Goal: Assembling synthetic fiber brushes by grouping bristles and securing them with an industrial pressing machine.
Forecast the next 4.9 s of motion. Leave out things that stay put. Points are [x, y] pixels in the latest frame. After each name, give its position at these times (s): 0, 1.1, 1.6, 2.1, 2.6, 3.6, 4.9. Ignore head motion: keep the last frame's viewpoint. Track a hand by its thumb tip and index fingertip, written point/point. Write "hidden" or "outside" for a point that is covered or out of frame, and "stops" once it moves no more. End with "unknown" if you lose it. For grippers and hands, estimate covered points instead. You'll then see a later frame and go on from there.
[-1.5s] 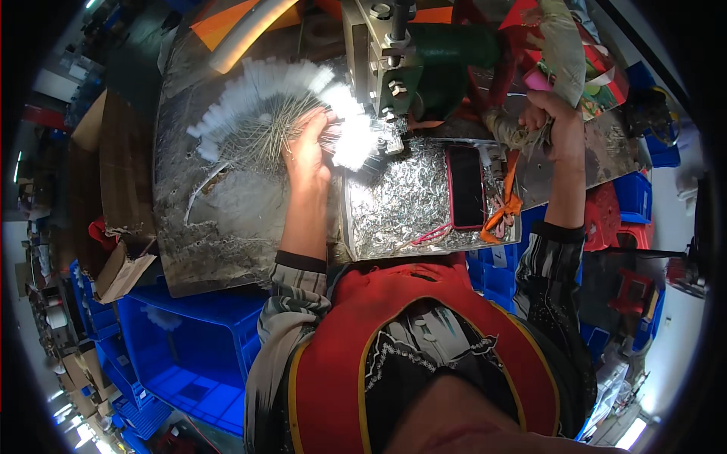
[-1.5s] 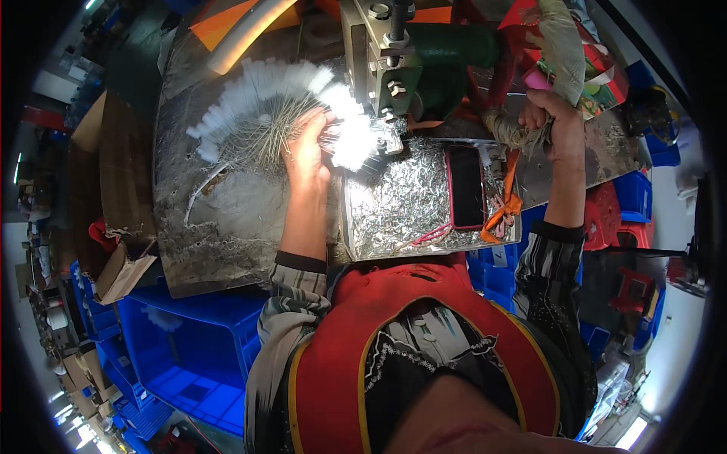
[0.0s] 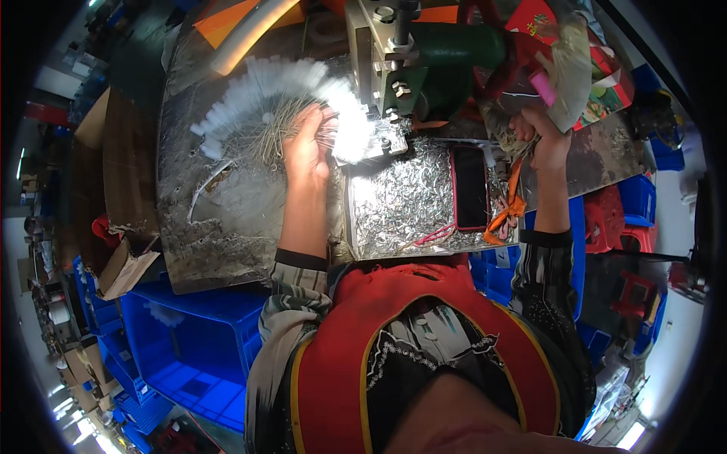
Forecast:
red press handwheel with cloth-wrapped handle: [565, 74] [565, 71] [565, 61] [565, 59] [565, 79] [564, 69] [565, 70]
right hand: [530, 109]/[532, 126] [534, 107]/[530, 117] [540, 97]/[547, 119] [541, 96]/[551, 121] [526, 112]/[528, 129] [534, 105]/[536, 124] [533, 108]/[536, 121]

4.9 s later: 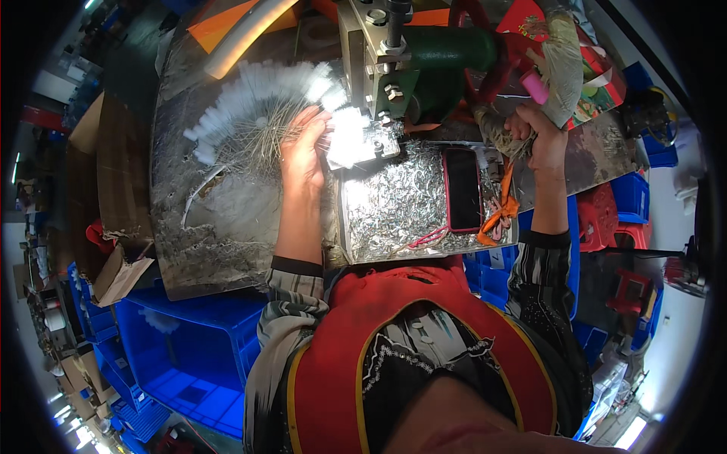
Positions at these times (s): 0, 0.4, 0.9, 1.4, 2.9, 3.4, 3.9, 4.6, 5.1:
bunch of white wire-stem brushes: [337, 134] [336, 131] [330, 129] [330, 126] [334, 124] [333, 126] [332, 126] [331, 123] [332, 120]

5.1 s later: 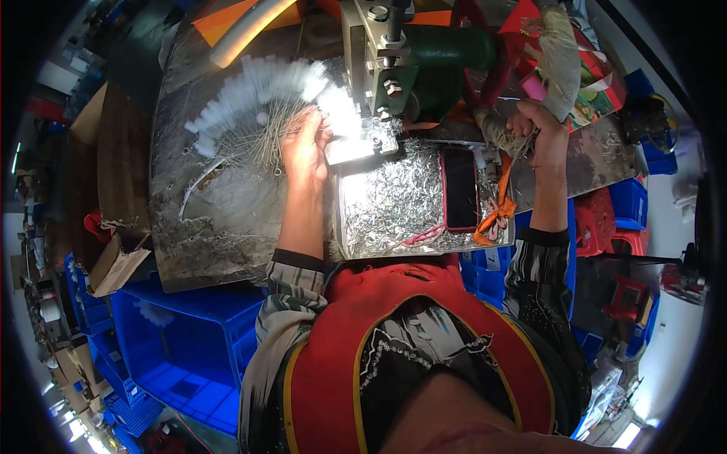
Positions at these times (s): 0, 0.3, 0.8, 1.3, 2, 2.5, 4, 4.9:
bunch of white wire-stem brushes: [332, 116] [332, 115] [330, 114] [328, 110] [331, 115] [331, 115] [327, 103] [272, 112]
left hand: [317, 113]/[316, 108] [317, 111]/[317, 107] [317, 112]/[314, 107] [312, 108]/[310, 105] [318, 116]/[317, 111] [317, 116]/[317, 112] [316, 103]/[315, 100] [311, 164]/[293, 146]
right hand: [524, 102]/[524, 113] [527, 101]/[529, 116] [518, 110]/[517, 121] [526, 103]/[525, 114] [523, 102]/[527, 119] [518, 107]/[520, 120] [527, 104]/[523, 107] [504, 110]/[507, 110]

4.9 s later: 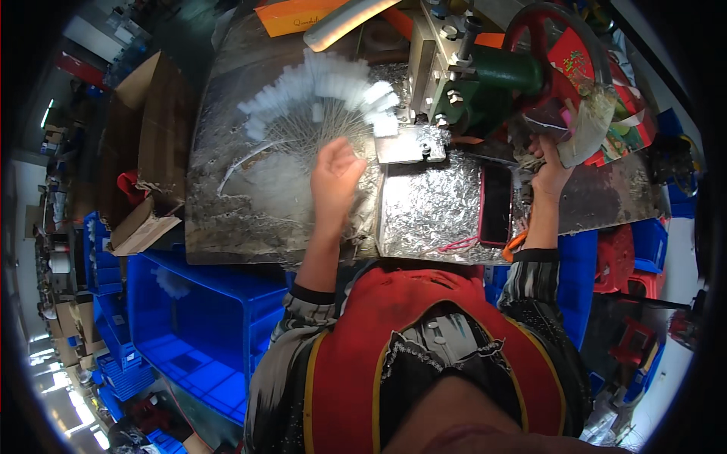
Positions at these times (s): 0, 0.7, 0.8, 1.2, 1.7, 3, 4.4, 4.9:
bunch of white wire-stem brushes: [329, 104] [277, 99] [261, 109] [260, 142] [300, 148] [307, 185] [218, 181] [218, 181]
bunch of white wire-stem brushes: [293, 111] [293, 111] [293, 111] [293, 111] [293, 111] [293, 111] [293, 111] [289, 88]
left hand: [361, 159]/[345, 140] [314, 127]/[288, 104] [303, 126]/[283, 105] [305, 155]/[298, 142] [333, 167]/[330, 155] [347, 176]/[334, 154] [282, 158]/[271, 159] [311, 126]/[301, 122]
right hand: [544, 133]/[547, 134] [505, 196]/[511, 186] [486, 195]/[488, 187] [379, 167]/[378, 153] [334, 163]/[350, 161] [338, 151]/[339, 117] [333, 139]/[342, 141] [334, 134]/[340, 133]

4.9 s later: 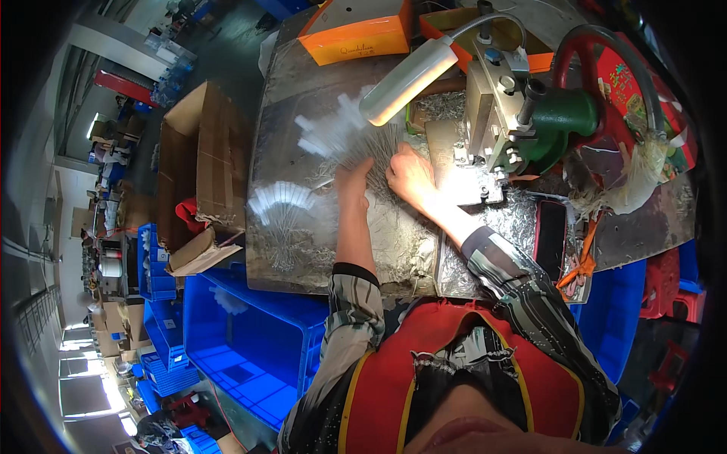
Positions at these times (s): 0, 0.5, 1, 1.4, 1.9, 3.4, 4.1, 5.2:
bunch of white wire-stem brushes: [346, 138] [345, 140] [356, 152] [312, 164] [210, 273] [213, 367] [150, 411] [241, 354]
small bunch of white wire-stem brushes: hidden hidden hidden hidden [363, 98] [410, 139] [437, 122] [384, 131]
left hand: [370, 161]/[359, 155] [354, 156]/[340, 147] [373, 159]/[365, 146] [373, 158]/[364, 144] [353, 155]/[351, 147] [352, 215]/[344, 207] [314, 229]/[317, 218] [354, 224]/[345, 213]
right hand: [393, 170]/[398, 169] [394, 158]/[401, 152] [377, 155]/[384, 148] [368, 148]/[378, 142] [365, 131]/[371, 126] [395, 170]/[393, 176] [419, 153]/[416, 156] [377, 165]/[380, 170]

